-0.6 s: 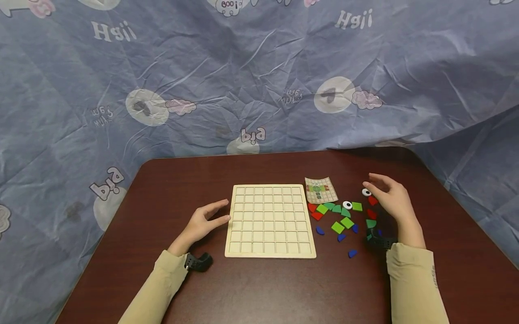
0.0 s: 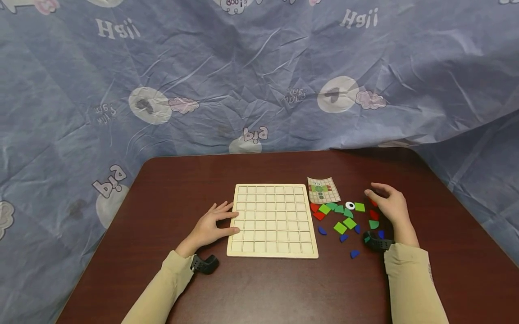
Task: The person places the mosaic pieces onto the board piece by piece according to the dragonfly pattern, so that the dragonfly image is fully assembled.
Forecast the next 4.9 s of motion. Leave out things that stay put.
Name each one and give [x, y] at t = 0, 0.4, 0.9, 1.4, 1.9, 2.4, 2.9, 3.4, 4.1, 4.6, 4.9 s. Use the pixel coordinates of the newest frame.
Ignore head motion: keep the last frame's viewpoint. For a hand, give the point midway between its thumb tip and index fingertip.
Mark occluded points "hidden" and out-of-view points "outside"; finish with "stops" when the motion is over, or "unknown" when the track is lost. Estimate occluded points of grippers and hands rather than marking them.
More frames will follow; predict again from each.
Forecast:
wooden grid board: [272, 219] [272, 220] [277, 223] [281, 227] stops
white eye piece: [370, 192] [370, 192] [369, 193] [368, 194] [368, 194] [370, 191] [364, 184] [348, 175] [307, 172] [279, 179] [270, 188]
left hand: [244, 223] [246, 225] [250, 230] [253, 235] stops
right hand: [376, 187] [376, 192] [375, 192] [374, 192] [375, 193] [377, 190] [370, 183] [353, 174] [312, 170] [283, 178] [275, 187]

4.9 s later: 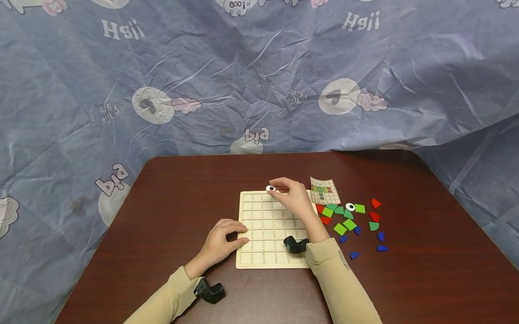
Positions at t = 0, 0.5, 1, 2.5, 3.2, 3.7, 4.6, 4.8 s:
white eye piece: [271, 188] [267, 197] [267, 203] stops
right hand: [275, 187] [271, 197] [271, 203] [284, 193] [327, 177] [353, 177] [357, 200] [356, 202]

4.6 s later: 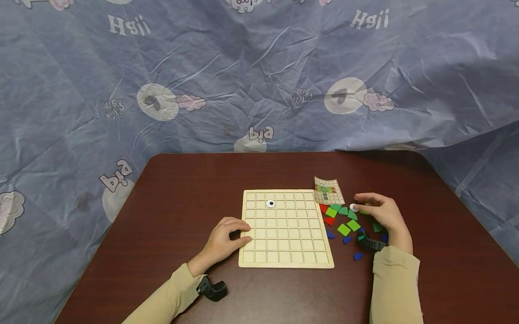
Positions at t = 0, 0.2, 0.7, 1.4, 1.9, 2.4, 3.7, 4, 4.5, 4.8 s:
white eye piece: [354, 207] [354, 207] [354, 206] [354, 204] [354, 203] [353, 203] [319, 183] [302, 181] [285, 187] [282, 194]
right hand: [362, 201] [360, 202] [360, 203] [358, 202] [358, 202] [358, 202] [321, 182] [305, 181] [288, 186] [285, 193]

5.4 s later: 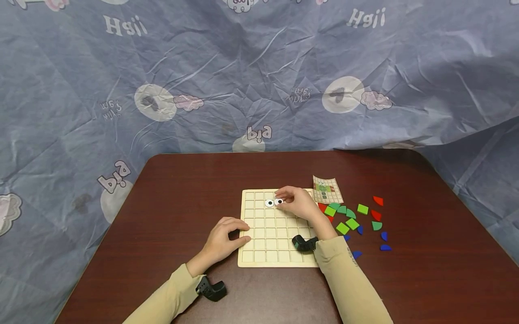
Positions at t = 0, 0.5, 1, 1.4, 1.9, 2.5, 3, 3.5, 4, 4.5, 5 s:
right hand: [281, 200] [282, 200] [283, 201] [282, 201] [283, 200] [306, 184] [330, 181] [341, 191] [342, 198] [342, 204] [341, 206]

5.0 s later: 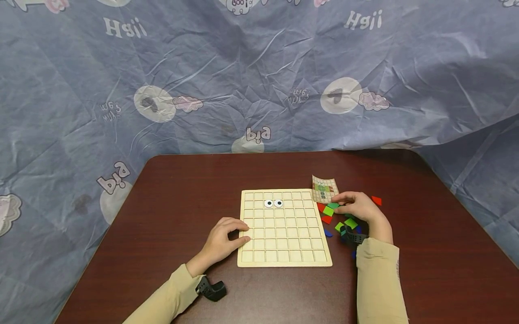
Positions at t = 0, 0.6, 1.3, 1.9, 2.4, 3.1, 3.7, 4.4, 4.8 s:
green quarter-circle piece: [333, 206] [334, 205] [334, 197] [314, 192] [296, 196] [280, 209] [279, 213] stops
right hand: [340, 205] [339, 205] [340, 198] [322, 189] [302, 193] [285, 206] stops

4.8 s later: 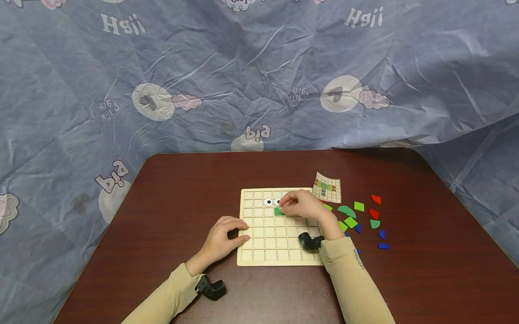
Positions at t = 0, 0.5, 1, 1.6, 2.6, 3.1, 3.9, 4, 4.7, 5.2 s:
green quarter-circle piece: [343, 209] [343, 209] [343, 209] [343, 209] [343, 209] [344, 208] [328, 192] [323, 187] [295, 189] [275, 201]
right hand: [287, 207] [310, 195] [336, 198] [348, 204] [349, 208] [348, 208] [336, 193] [332, 188] [300, 188] [282, 197]

